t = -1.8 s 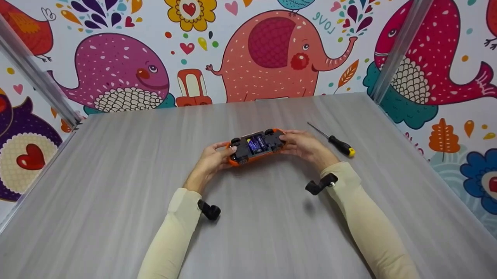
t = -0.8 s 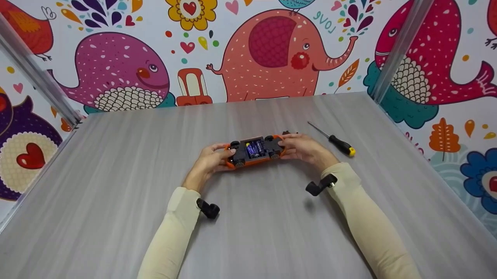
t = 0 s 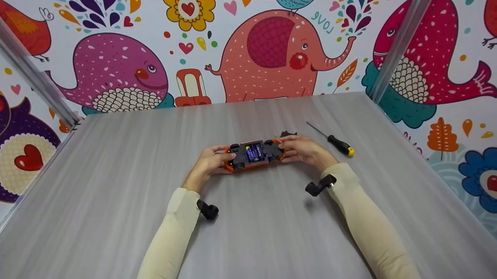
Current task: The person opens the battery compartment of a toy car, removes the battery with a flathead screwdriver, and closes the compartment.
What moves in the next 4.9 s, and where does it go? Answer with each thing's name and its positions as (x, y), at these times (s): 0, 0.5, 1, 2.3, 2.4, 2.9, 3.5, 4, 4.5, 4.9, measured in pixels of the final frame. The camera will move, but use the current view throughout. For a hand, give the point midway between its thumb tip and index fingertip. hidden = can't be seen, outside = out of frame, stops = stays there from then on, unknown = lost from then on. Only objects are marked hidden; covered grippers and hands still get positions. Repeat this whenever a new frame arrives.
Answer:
right hand: (278, 147) (273, 144) (263, 145) (248, 158) (247, 158) (247, 159) (246, 157) (245, 157) (245, 151) (249, 151)

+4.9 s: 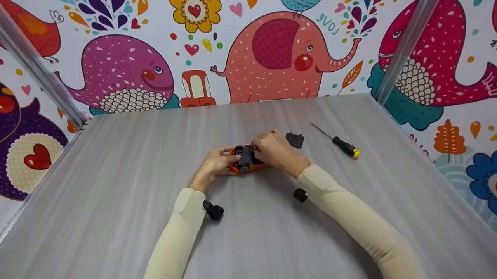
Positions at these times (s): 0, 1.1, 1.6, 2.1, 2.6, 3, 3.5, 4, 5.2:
purple and yellow battery: hidden (266, 139) (285, 141) (303, 133) (312, 140) (312, 142) (312, 146) (312, 146) (311, 149)
right hand: (254, 151) (271, 137) (284, 133) (303, 125) (310, 133) (309, 140) stops

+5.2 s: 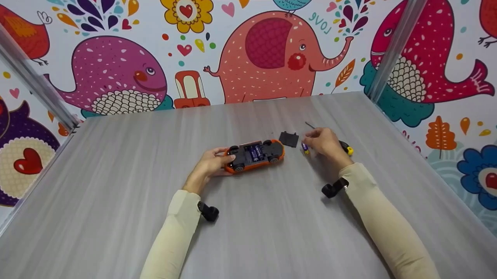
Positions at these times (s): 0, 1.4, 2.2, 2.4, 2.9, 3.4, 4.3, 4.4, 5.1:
right hand: (304, 143) (259, 149) (257, 152) (256, 155) stops

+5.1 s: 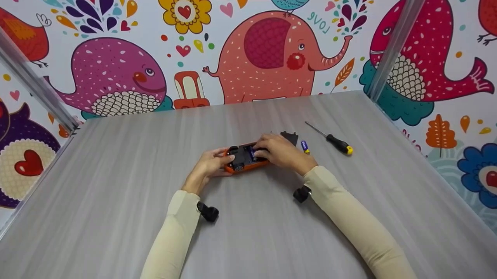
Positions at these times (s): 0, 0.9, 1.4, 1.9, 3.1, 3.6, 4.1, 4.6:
purple and yellow battery: hidden hidden (260, 149) (255, 140) (296, 117) (305, 121) (307, 126) (311, 129)
right hand: (253, 156) (254, 155) (258, 151) (258, 138) (302, 114) (309, 116) (308, 123) (311, 124)

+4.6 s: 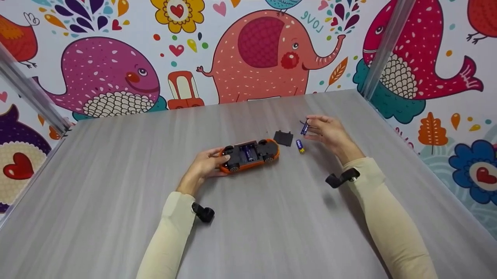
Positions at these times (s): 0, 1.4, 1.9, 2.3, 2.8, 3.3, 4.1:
purple and yellow battery: (305, 128) (308, 146) (306, 146) (311, 145) stops
right hand: (306, 123) (305, 143) (305, 144) (305, 139) (293, 133) (272, 142) (249, 151)

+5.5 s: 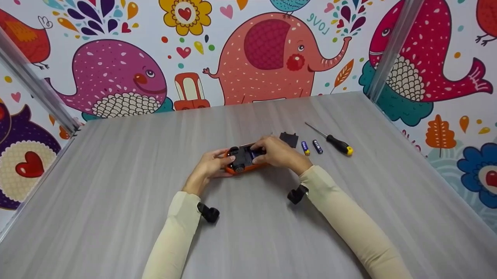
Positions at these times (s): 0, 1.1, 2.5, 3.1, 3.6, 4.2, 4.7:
purple and yellow battery: (253, 154) (253, 154) (254, 152) (255, 145) (256, 138) (271, 132) (295, 131)
right hand: (251, 160) (250, 158) (251, 159) (251, 146) (252, 134) (268, 127) (291, 128)

